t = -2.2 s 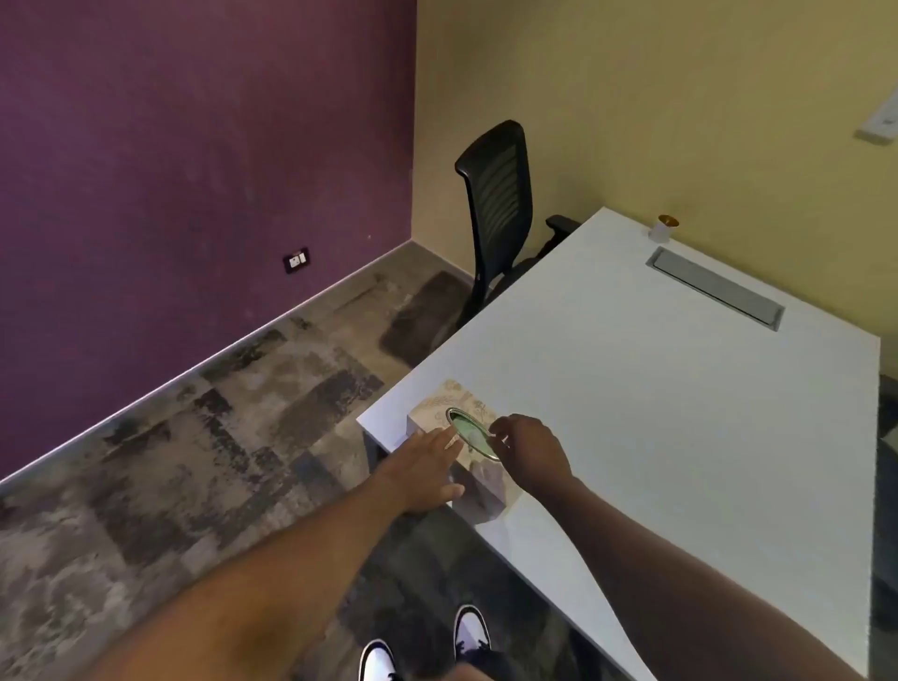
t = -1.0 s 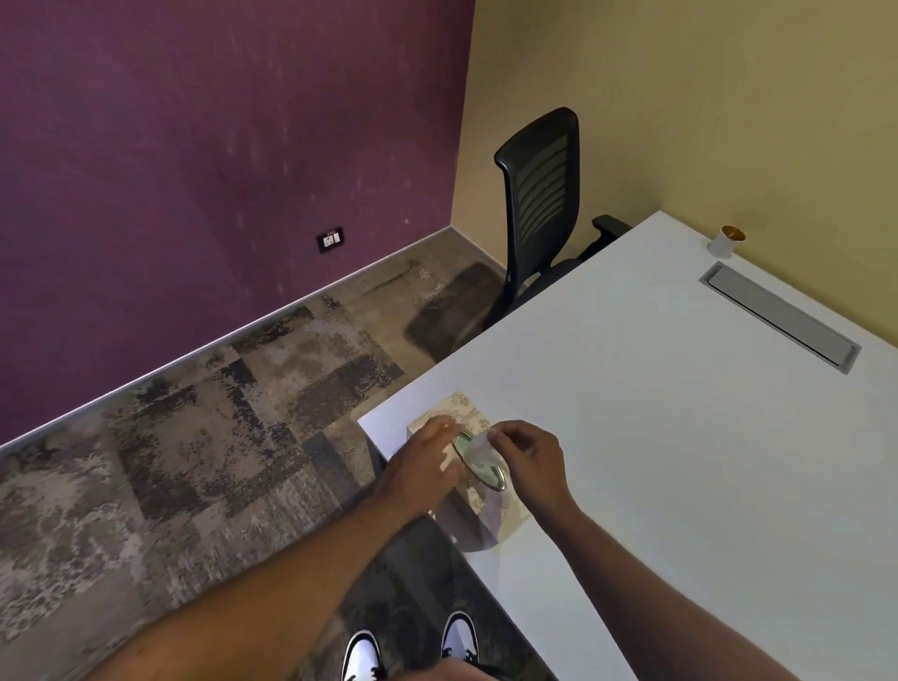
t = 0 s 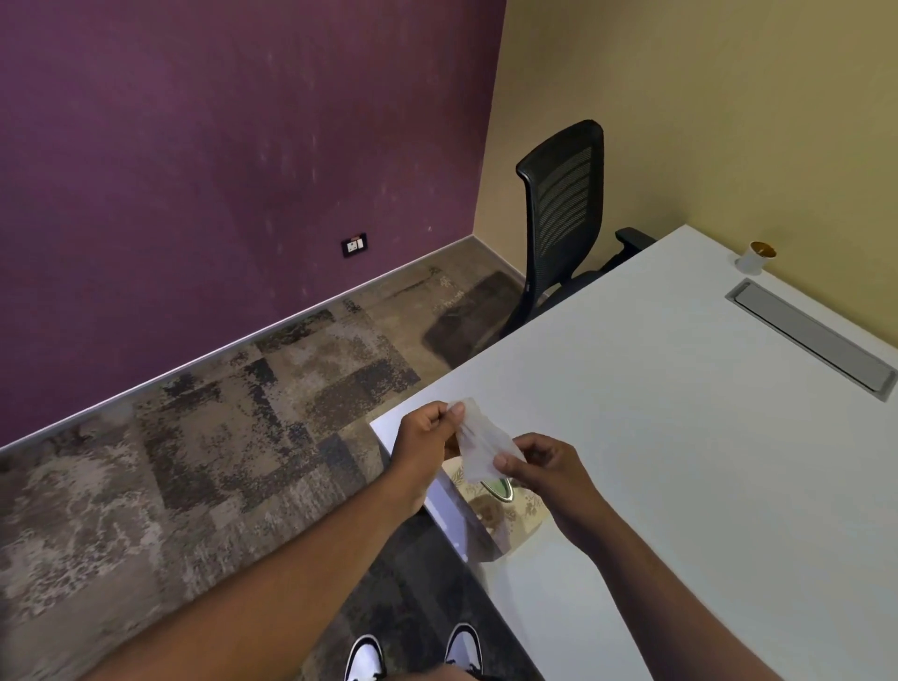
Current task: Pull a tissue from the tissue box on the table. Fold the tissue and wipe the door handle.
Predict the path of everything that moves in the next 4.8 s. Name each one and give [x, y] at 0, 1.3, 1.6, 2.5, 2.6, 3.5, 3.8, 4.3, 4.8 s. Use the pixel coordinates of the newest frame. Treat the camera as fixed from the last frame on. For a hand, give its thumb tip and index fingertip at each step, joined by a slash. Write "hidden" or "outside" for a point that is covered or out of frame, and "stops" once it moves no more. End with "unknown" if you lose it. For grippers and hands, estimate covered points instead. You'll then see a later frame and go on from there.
white tissue: [484, 444] [257, 475] [88, 529] outside outside outside outside hidden hidden
left hand: [459, 407]/[470, 423] [240, 517]/[240, 493] outside/[78, 515] outside outside outside unknown
right hand: [496, 452]/[498, 454] [241, 435]/[239, 452] [91, 453]/[92, 468] outside outside outside outside unknown

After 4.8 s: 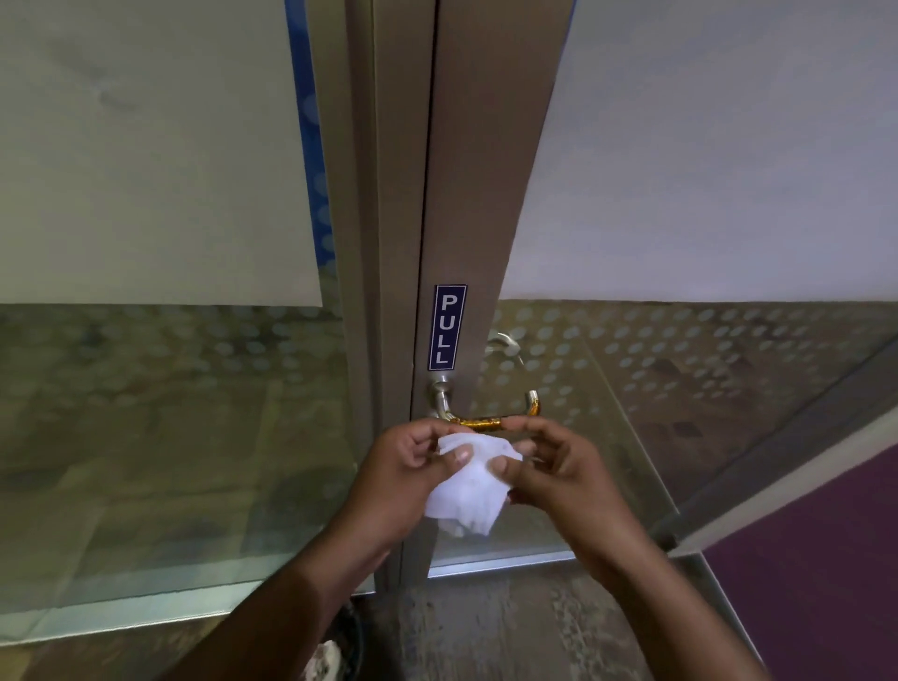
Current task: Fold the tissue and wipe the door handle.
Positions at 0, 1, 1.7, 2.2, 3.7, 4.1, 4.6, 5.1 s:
white tissue: [471, 482] [444, 418] [474, 413] [458, 418] [547, 411] [544, 389] [550, 391] [555, 392]
left hand: [465, 450]/[473, 438] [435, 367]/[445, 343] [458, 307]/[480, 252] [458, 307]/[481, 254] [458, 307]/[479, 250] stops
right hand: [496, 464]/[500, 425] [460, 433]/[454, 426] [486, 430]/[477, 419] [472, 439]/[461, 427] [561, 422]/[557, 407] [556, 390]/[542, 384] [542, 412]/[530, 418] [549, 392]/[548, 382]

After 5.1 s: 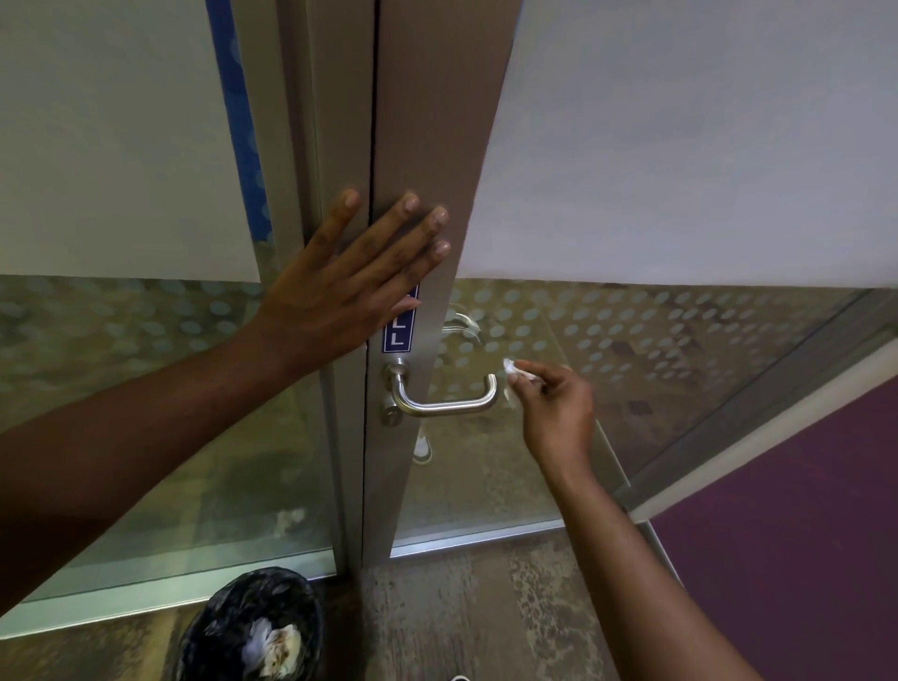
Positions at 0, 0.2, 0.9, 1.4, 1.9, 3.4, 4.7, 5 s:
white tissue: [514, 375] [486, 394] [475, 411] [516, 408] [478, 409] [436, 429] [409, 431] [408, 423]
right hand: [507, 375]/[507, 364] [498, 399]/[484, 388] [482, 410]/[475, 399] [513, 409]/[517, 393] [474, 413]/[479, 397] [439, 430]/[448, 417] [409, 425]/[418, 419] [402, 416]/[411, 400]

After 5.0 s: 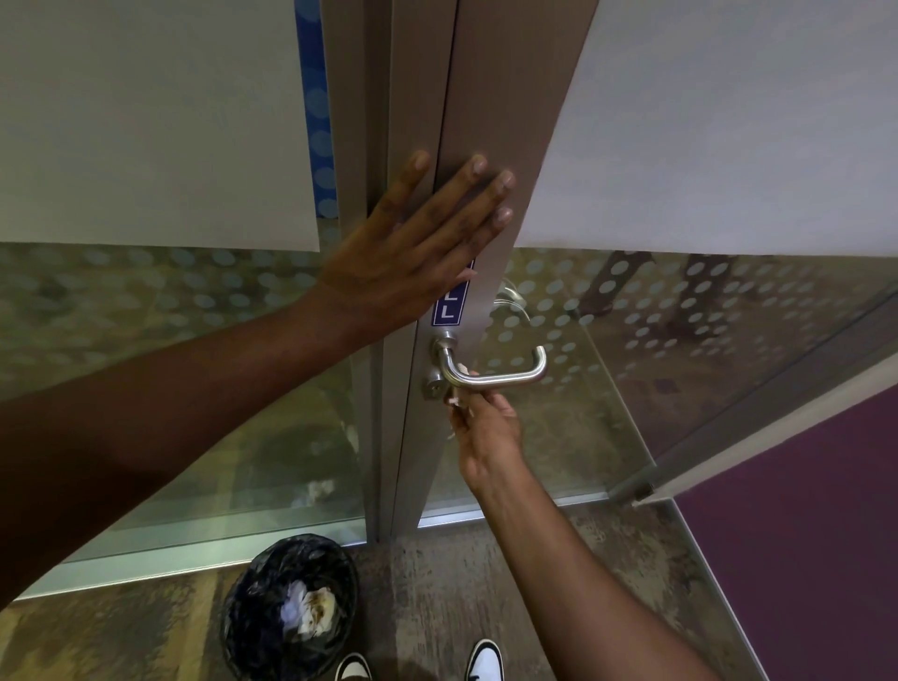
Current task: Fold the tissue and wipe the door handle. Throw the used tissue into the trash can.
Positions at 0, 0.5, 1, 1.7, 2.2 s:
white tissue: [455, 397] [483, 442] [492, 458] [505, 482] [422, 577]
left hand: [470, 260]/[500, 195] [469, 259]/[498, 194] [465, 252]/[499, 188] [445, 292]/[472, 222] [309, 616]/[300, 579]
right hand: [448, 390]/[458, 374] [482, 438]/[489, 423] [464, 385]/[453, 385] [530, 489]/[515, 489] [424, 581]/[414, 586]

